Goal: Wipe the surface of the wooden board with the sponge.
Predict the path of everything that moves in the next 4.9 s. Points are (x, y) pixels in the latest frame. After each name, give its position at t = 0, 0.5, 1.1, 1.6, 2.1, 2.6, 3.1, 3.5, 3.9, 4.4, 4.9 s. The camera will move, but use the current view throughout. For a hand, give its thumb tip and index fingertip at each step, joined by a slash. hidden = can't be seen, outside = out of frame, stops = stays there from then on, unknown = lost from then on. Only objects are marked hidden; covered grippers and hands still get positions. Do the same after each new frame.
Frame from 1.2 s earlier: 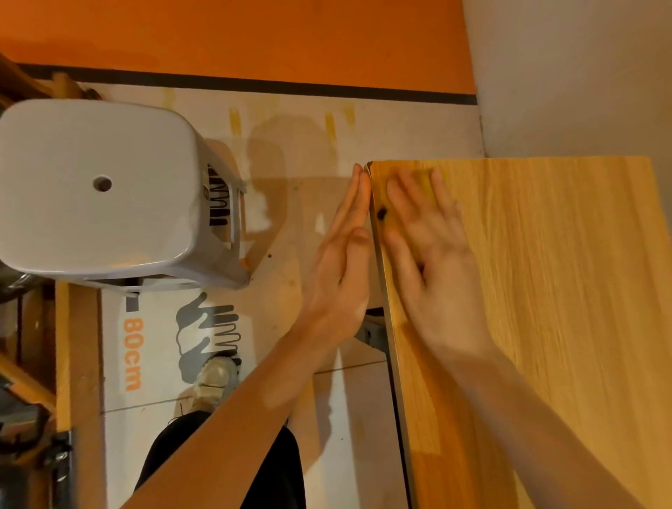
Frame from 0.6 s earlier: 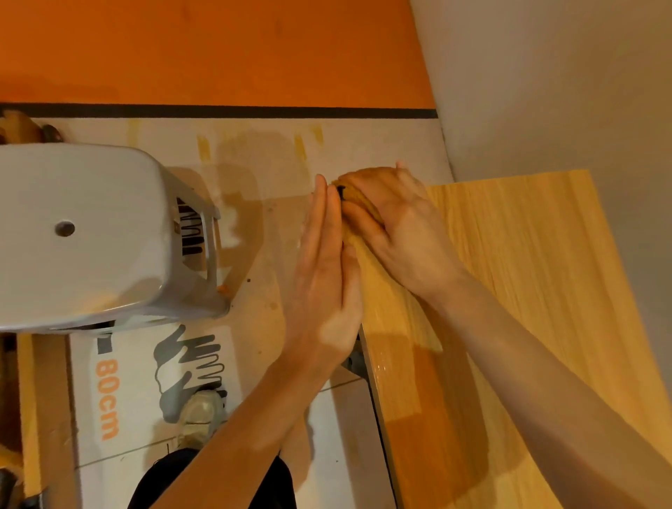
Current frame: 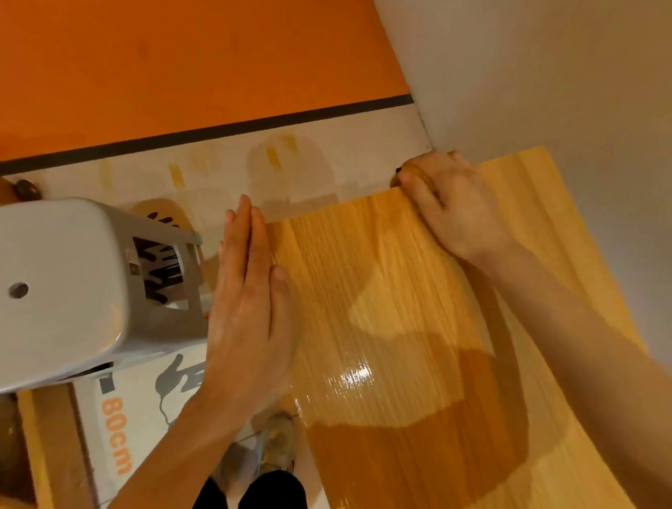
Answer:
yellow sponge cloth with black trim: (420, 175) (485, 152) (315, 282) (276, 273) (306, 395) outside outside outside outside outside outside
left hand: (276, 265)/(252, 208) (276, 266)/(250, 208) (233, 268)/(238, 215) (226, 262)/(247, 216) (251, 310)/(267, 255) (327, 457)/(360, 404) (318, 444)/(353, 404) outside outside outside outside
right hand: (405, 173)/(398, 179) (479, 152)/(469, 156) (294, 289)/(314, 248) (239, 294)/(268, 248) (303, 451)/(301, 384) outside outside outside outside outside outside

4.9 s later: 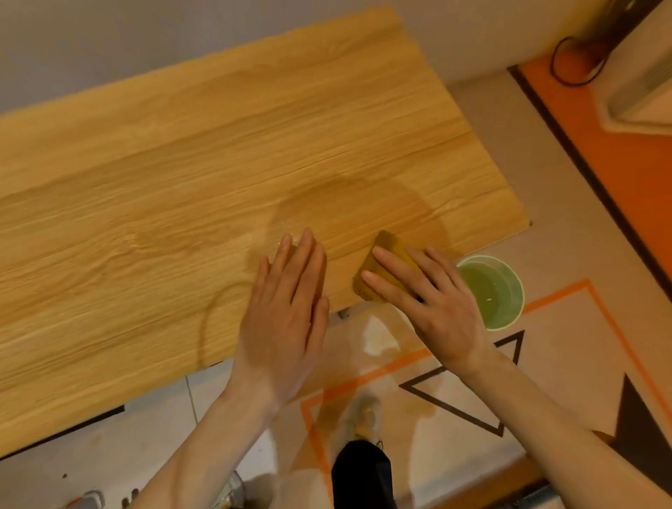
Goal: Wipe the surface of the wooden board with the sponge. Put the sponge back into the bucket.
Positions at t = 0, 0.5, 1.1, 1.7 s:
yellow sponge cloth with black trim: (384, 268) (536, 215) (622, 257) (542, 308)
left hand: (323, 292)/(316, 241) (440, 257)/(440, 208) (642, 284)/(628, 243) (523, 287)/(517, 284)
right hand: (405, 281)/(370, 265) (535, 243)/(534, 205) (642, 255)/(623, 251) (565, 318)/(565, 314)

